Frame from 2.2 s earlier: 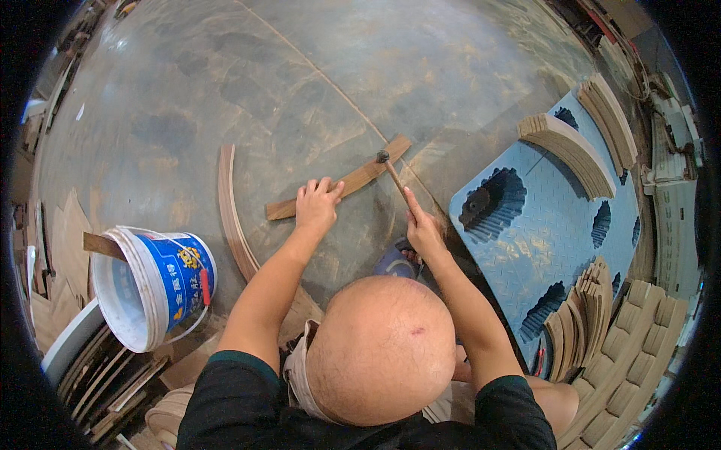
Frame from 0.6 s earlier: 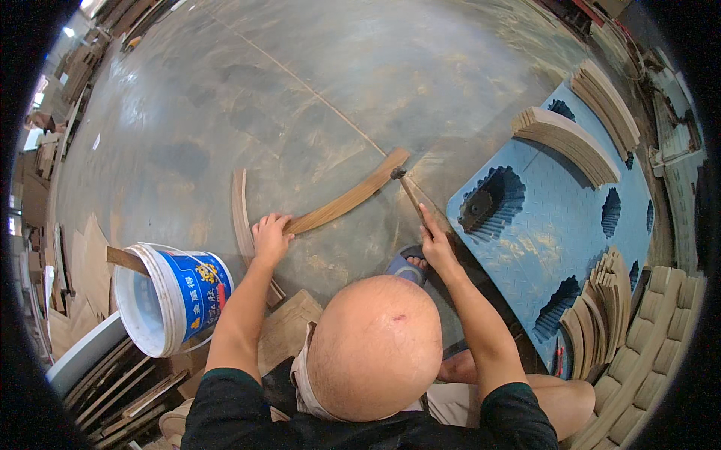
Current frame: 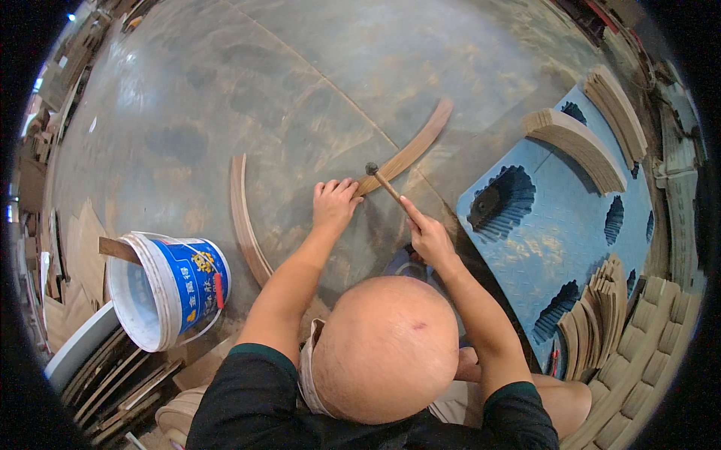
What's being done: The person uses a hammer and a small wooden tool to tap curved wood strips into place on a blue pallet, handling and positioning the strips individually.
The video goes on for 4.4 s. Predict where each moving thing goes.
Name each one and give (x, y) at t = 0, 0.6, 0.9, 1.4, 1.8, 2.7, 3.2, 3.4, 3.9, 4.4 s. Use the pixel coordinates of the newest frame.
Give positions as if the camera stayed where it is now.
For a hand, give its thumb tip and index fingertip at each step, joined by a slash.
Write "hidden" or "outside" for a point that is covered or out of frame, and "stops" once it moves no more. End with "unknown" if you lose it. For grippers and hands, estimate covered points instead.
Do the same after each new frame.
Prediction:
hammer with wooden handle: (393, 192) (389, 191) (392, 191) (389, 192) (398, 191) (397, 188) (405, 194) (399, 197) (392, 191) (473, 157)
left hand: (358, 199)/(354, 186) (352, 200)/(352, 188) (352, 200)/(352, 188) (352, 199)/(351, 187) (353, 199)/(353, 186) (349, 198)/(354, 180) (344, 199)/(360, 176) (345, 197)/(360, 177) (353, 197)/(351, 183) (387, 172)/(400, 157)
right hand: (409, 224)/(404, 195) (408, 220)/(400, 196) (410, 220)/(401, 196) (410, 219)/(400, 196) (412, 220)/(405, 196) (413, 219)/(409, 193) (418, 225)/(415, 200) (415, 225)/(410, 200) (407, 220)/(403, 194) (467, 197)/(476, 162)

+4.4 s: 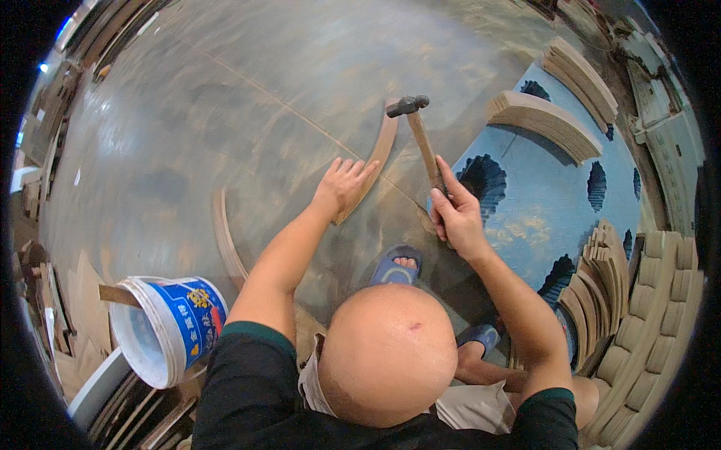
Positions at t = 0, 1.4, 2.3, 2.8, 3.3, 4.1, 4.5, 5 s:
hammer with wooden handle: (427, 154) (665, 240) (659, 252) (648, 237) (658, 248) (651, 262) stops
curved wood strip: (375, 163) (600, 221) (604, 240) (597, 217) (599, 179) (573, 217) stops
left hand: (355, 186)/(364, 168) (519, 220)/(540, 163) (506, 234)/(539, 176) (512, 201)/(521, 155) (422, 155)/(446, 90) (450, 277)/(507, 194) (451, 284)/(516, 210) (445, 278)/(527, 223)
right hand: (428, 194)/(433, 159) (644, 273)/(630, 248) (639, 279)/(622, 279) (635, 245)/(623, 252) (646, 249)/(634, 264) (639, 269)/(630, 274) (642, 270)/(632, 286) (644, 271)/(633, 283)

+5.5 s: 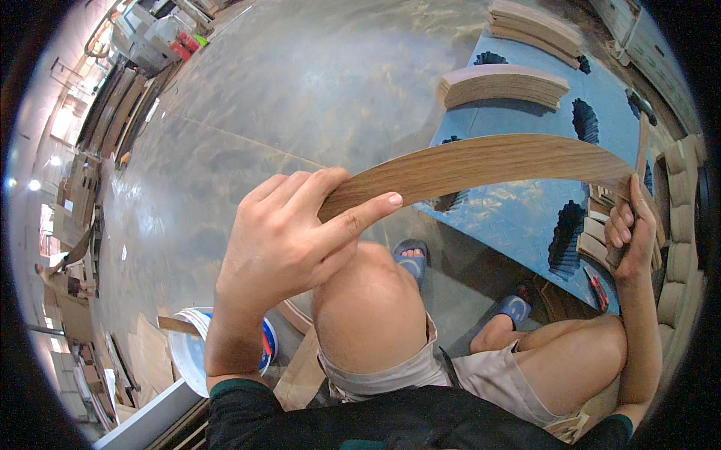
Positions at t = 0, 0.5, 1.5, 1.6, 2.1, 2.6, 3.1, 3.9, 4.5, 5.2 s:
hammer with wooden handle: (641, 161) (643, 159) (643, 160) (641, 162) (636, 163) (633, 160) (622, 137) (383, 206) (367, 207) (366, 204)
curved wood strip: (484, 161) (474, 170) (502, 142) (502, 139) (511, 146) (507, 148) (383, 106) (349, 189) stops
left hand: (343, 232)/(390, 200) (341, 244)/(371, 221) (319, 209)/(351, 179) (312, 202)/(339, 173) (309, 195)/(330, 169) (317, 195)/(333, 172) (318, 192)/(313, 166) (346, 224)/(338, 209) stops
right hand: (639, 177)/(631, 209) (637, 179)/(625, 178) (639, 175)/(627, 203) (634, 176)/(621, 192) (624, 178)/(618, 208) (616, 182)/(605, 197) (625, 163)/(599, 154) (395, 228)/(390, 204) (388, 225)/(373, 205) (386, 221)/(372, 202)

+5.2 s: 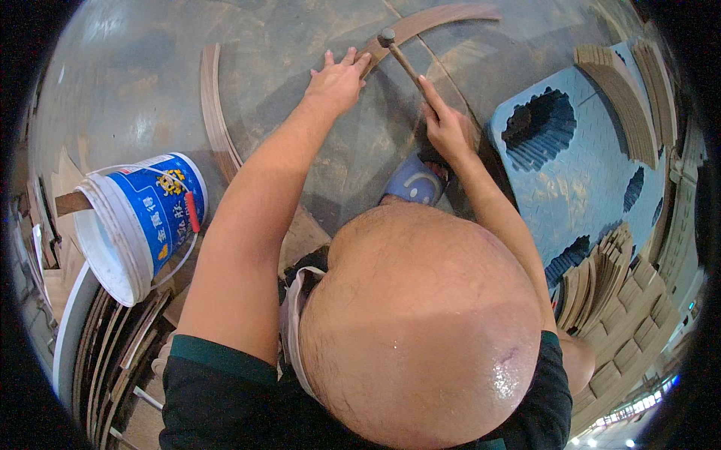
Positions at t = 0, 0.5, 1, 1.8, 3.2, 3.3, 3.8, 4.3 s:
hammer with wooden handle: (411, 73) (410, 71) (409, 73) (410, 73) (410, 73) (409, 68) (412, 74) (433, 75)
curved wood strip: (397, 34) (397, 33) (397, 33) (397, 33) (399, 33) (400, 32) (400, 32) (375, 54)
right hand: (424, 108)/(422, 76) (424, 105)/(422, 75) (424, 107)/(422, 77) (426, 107)/(423, 77) (426, 106)/(422, 76) (426, 104)/(422, 73) (424, 108)/(422, 78) (435, 111)/(444, 81)

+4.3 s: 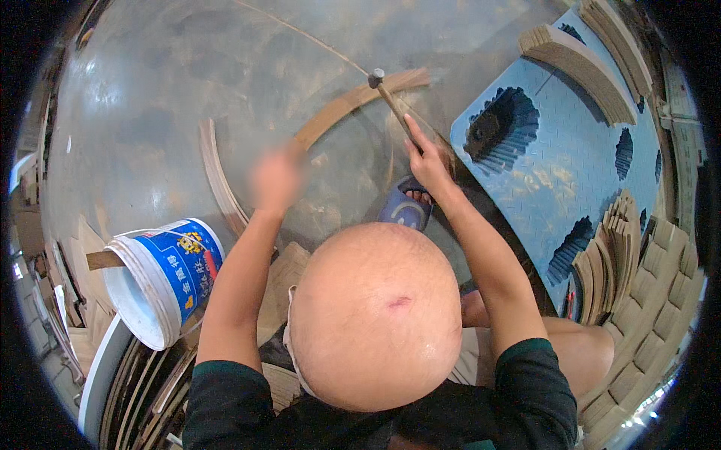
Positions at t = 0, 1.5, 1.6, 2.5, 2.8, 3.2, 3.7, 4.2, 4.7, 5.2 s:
hammer with wooden handle: (397, 111) (396, 105) (399, 106) (575, 190) (558, 228) (545, 229) (550, 226) (549, 227) stops
curved wood strip: (344, 105) (340, 106) (342, 104) (323, 111) (404, 6) (599, 51) (594, 61) (591, 60) (591, 58) (608, 75)
left hand: (299, 158)/(296, 154) (331, 138)/(334, 110) (331, 137)/(334, 109) (296, 155)/(286, 136) (332, 43)/(330, 24) (558, 19)/(562, 10) (558, 36)/(557, 29) (549, 39)/(560, 26) (548, 35)/(558, 22) (559, 58)/(587, 53)
right hand: (407, 144)/(408, 114) (409, 140)/(407, 113) (409, 142)/(406, 115) (575, 222)/(577, 186) (554, 258)/(564, 231) (536, 259)/(552, 234) (540, 256)/(556, 231) (539, 257)/(555, 232) (536, 259)/(552, 235) (533, 259)/(549, 235)

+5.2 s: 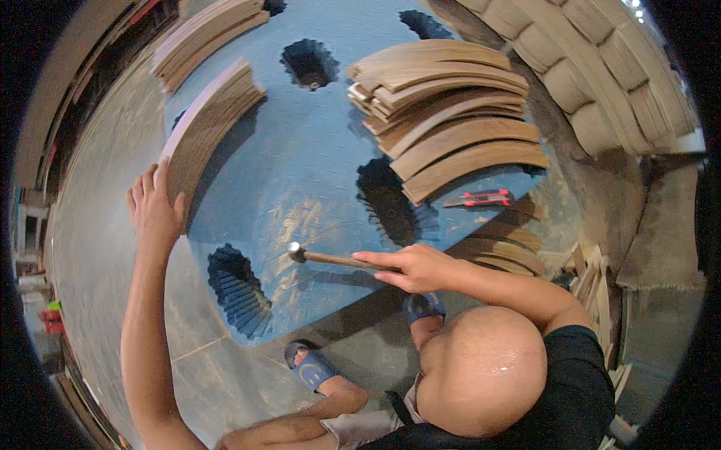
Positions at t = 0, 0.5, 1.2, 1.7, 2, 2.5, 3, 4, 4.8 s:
hammer with wooden handle: (344, 261) (355, 263) (353, 274) (359, 273) (359, 272) (356, 255) (319, 231) (283, 314) (372, 204)
curved wood strip: (194, 109) (178, 131) stops
curved wood strip: (473, 159) (473, 159) (483, 153) (477, 168) (473, 167) (216, 257) (214, 370) (231, 363) (241, 311)
curved wood strip: hidden hidden (484, 158) (474, 160) (471, 158) (221, 217) (209, 369) (223, 361) (223, 361)
left hand: (176, 197)/(164, 161) (346, 189)/(345, 166) (418, 194)/(438, 168) (397, 209)/(400, 191) (412, 198)/(406, 184) (178, 325)/(168, 306) (239, 410)/(233, 404) (257, 385)/(232, 385) (245, 335)/(224, 320)
right hand: (380, 278)/(354, 253) (386, 278)/(366, 252) (380, 285)/(375, 272) (379, 285)/(358, 263) (381, 285)/(360, 263) (395, 270)/(373, 251) (376, 237)/(336, 218) (343, 319)/(290, 307) (398, 228)/(388, 209)

